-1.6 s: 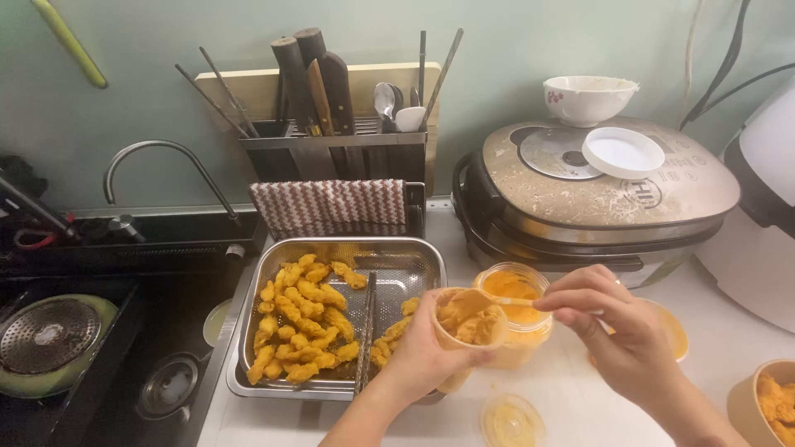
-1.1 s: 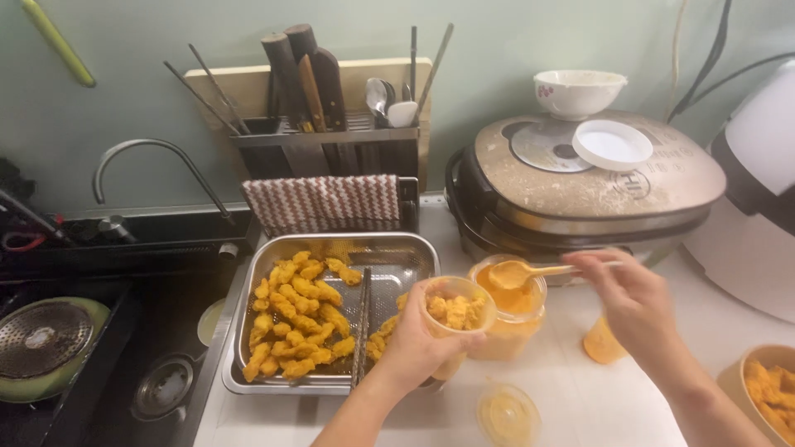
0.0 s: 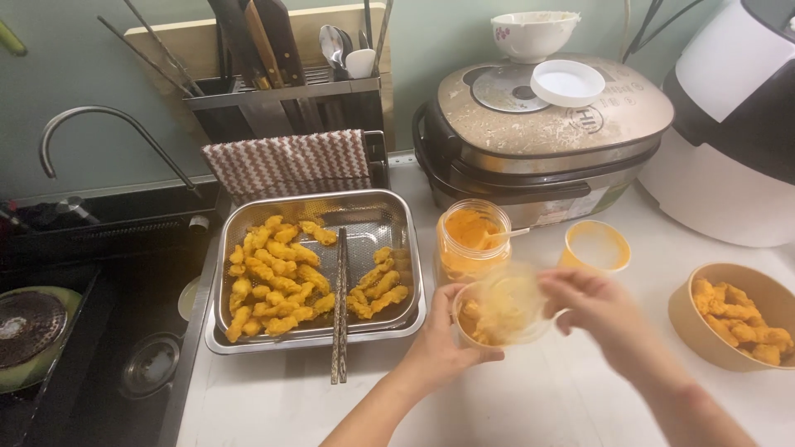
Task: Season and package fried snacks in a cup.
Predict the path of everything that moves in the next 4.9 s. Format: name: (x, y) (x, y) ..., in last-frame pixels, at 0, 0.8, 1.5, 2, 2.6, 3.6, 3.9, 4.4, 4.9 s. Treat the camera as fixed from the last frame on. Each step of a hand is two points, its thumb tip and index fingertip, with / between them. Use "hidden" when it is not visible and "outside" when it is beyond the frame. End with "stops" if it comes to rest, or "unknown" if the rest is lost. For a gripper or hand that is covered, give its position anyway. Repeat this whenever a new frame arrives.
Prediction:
clear plastic cup of fried snacks: (484, 320) (480, 322) (485, 319) (496, 317) (495, 317) (427, 318) (413, 242) (414, 238) (398, 256)
clear plastic cup lid: (512, 304) (487, 310) (487, 305) (500, 304) (499, 307) (426, 266) (421, 193) (416, 188) (395, 210)
left hand: (502, 358)/(469, 288) (472, 315)/(474, 300) (468, 318)/(463, 274) (520, 348)/(479, 270) (519, 357)/(482, 276) (413, 276)/(407, 265) (295, 249)/(352, 247) (291, 255)/(346, 240) (301, 251)/(350, 240)
right hand: (550, 284)/(539, 283) (493, 310)/(482, 278) (484, 337)/(480, 279) (527, 289)/(507, 295) (519, 285)/(500, 283) (448, 295)/(437, 264) (426, 264)/(423, 235) (456, 220)/(444, 205) (431, 230)/(427, 213)

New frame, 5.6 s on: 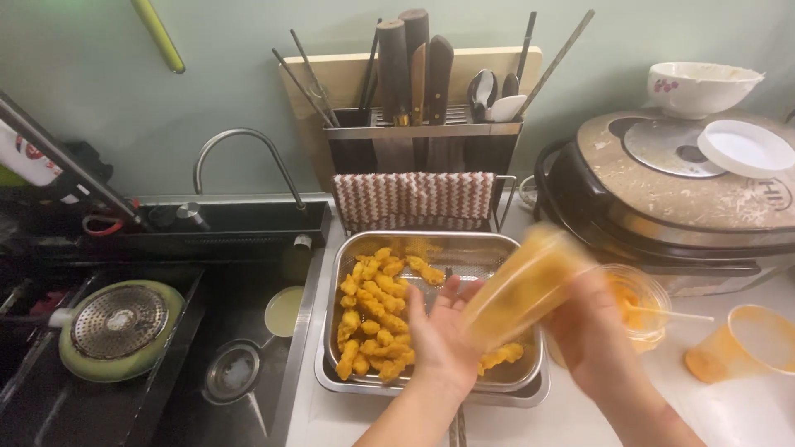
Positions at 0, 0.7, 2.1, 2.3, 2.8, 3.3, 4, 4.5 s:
clear plastic cup of fried snacks: (524, 291) (527, 286) (524, 282) (522, 286) (529, 282) (534, 272) (508, 309) (497, 317)
clear plastic cup lid: (563, 251) (568, 250) (564, 251) (563, 254) (571, 250) (574, 244) (542, 270) (530, 278)
left hand: (409, 286)/(457, 283) (411, 289)/(453, 286) (422, 289)/(457, 287) (422, 290)/(453, 292) (437, 288)/(461, 288) (447, 296)/(458, 299) (457, 304)/(505, 347) (401, 290)/(458, 286)
right hand: (582, 274)/(551, 253) (582, 274)/(548, 249) (577, 273)/(551, 250) (576, 275)/(553, 259) (579, 270)/(557, 249) (578, 259)/(565, 242) (557, 302)/(541, 258) (534, 306)/(524, 272)

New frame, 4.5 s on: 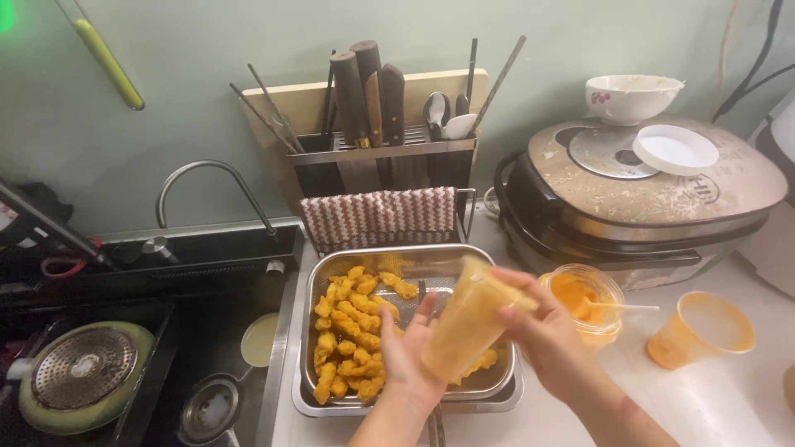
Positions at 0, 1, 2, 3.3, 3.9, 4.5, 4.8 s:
clear plastic cup of fried snacks: (472, 323) (485, 311) (498, 297) (473, 322) (473, 320) (509, 287) (486, 312)
clear plastic cup lid: (499, 282) (517, 272) (533, 258) (504, 280) (505, 281) (545, 255) (511, 279)
left hand: (379, 305)/(434, 295) (380, 309)/(427, 302) (390, 306)/(432, 302) (404, 305)/(436, 303) (411, 310)/(441, 309) (435, 314)/(435, 303) (450, 320)/(470, 318)
right hand: (505, 309)/(494, 277) (527, 295)/(512, 267) (545, 279)/(513, 257) (516, 298)/(504, 274) (512, 304)/(503, 277) (552, 272)/(531, 253) (527, 306)/(524, 255)

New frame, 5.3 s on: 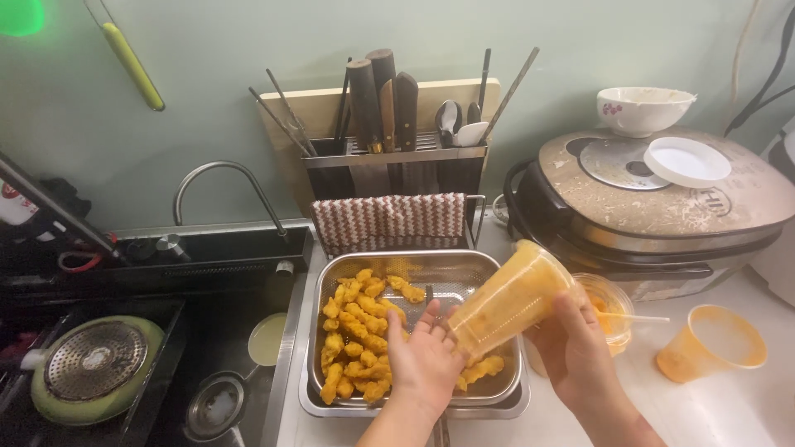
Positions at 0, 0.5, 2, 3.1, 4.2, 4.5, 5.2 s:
clear plastic cup of fried snacks: (511, 302) (509, 308) (483, 326) (492, 329) (510, 310) (492, 316) (494, 320)
clear plastic cup lid: (548, 267) (545, 272) (514, 285) (520, 291) (550, 278) (528, 280) (529, 282)
left hand: (388, 310)/(439, 303) (394, 312)/(439, 310) (425, 309)/(447, 308) (442, 320)/(494, 366) (390, 313)/(433, 306) (398, 310)/(440, 304) (400, 313)/(440, 307)
right hand: (560, 293)/(537, 270) (556, 294)/(529, 273) (525, 306)/(517, 284) (527, 318)/(515, 273) (567, 298)/(528, 277) (542, 303)/(521, 284) (549, 302)/(520, 285)

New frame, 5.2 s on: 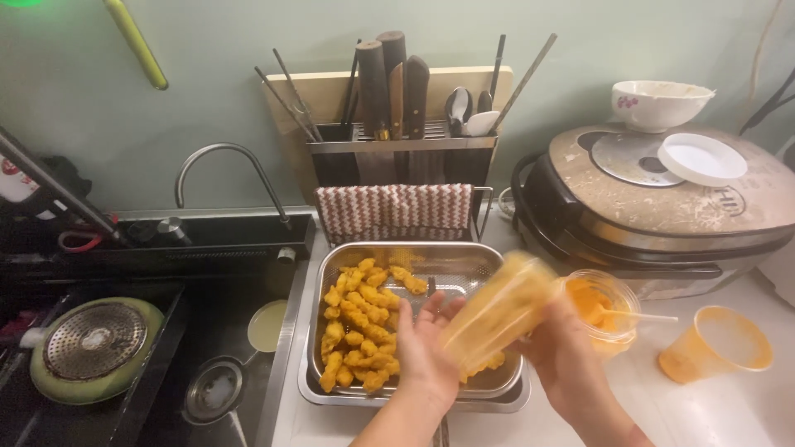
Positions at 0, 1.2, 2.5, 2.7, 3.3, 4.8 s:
clear plastic cup of fried snacks: (497, 313) (499, 308) (518, 300) (514, 301) (496, 331) (525, 320)
clear plastic cup lid: (534, 276) (536, 274) (559, 267) (553, 269) (525, 293) (577, 289)
left hand: (402, 302)/(442, 297) (453, 306)/(452, 295) (398, 297)/(446, 296) (400, 298)/(447, 296) (430, 304)/(467, 306) (401, 307)/(454, 305)
right hand: (554, 296)/(524, 278) (537, 299)/(528, 278) (568, 296)/(542, 275) (556, 302)/(533, 277) (539, 315)/(531, 293) (582, 312)/(549, 285)

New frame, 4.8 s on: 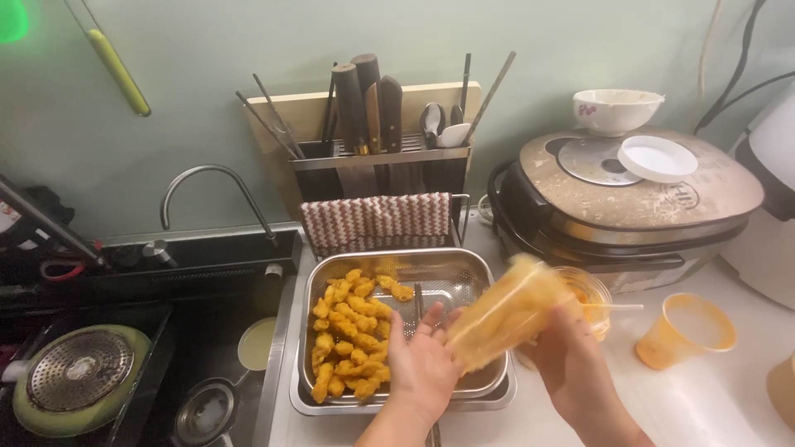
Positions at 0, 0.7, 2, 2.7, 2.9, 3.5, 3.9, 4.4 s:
clear plastic cup of fried snacks: (508, 315) (519, 326) (520, 364) (419, 354) (383, 342) (477, 359) (669, 354) (726, 362)
clear plastic cup lid: (545, 279) (567, 294) (609, 401) (552, 399) stops
pair of long dark chopsticks: (419, 305) (419, 305) (419, 305) (419, 305) (425, 398) (605, 293) outside outside
left hand: (392, 311)/(442, 307) (421, 319)/(462, 316) (533, 418)/(514, 348) (433, 384)/(421, 321) (399, 373)/(382, 305) (503, 403)/(496, 330) (680, 395)/(665, 346) (727, 398)/(717, 341)
right hand: (558, 304)/(528, 282) (571, 318)/(547, 293) (617, 361)/(584, 363) (459, 366)/(445, 344) (434, 365)/(422, 355) (588, 279)/(562, 283) outside outside

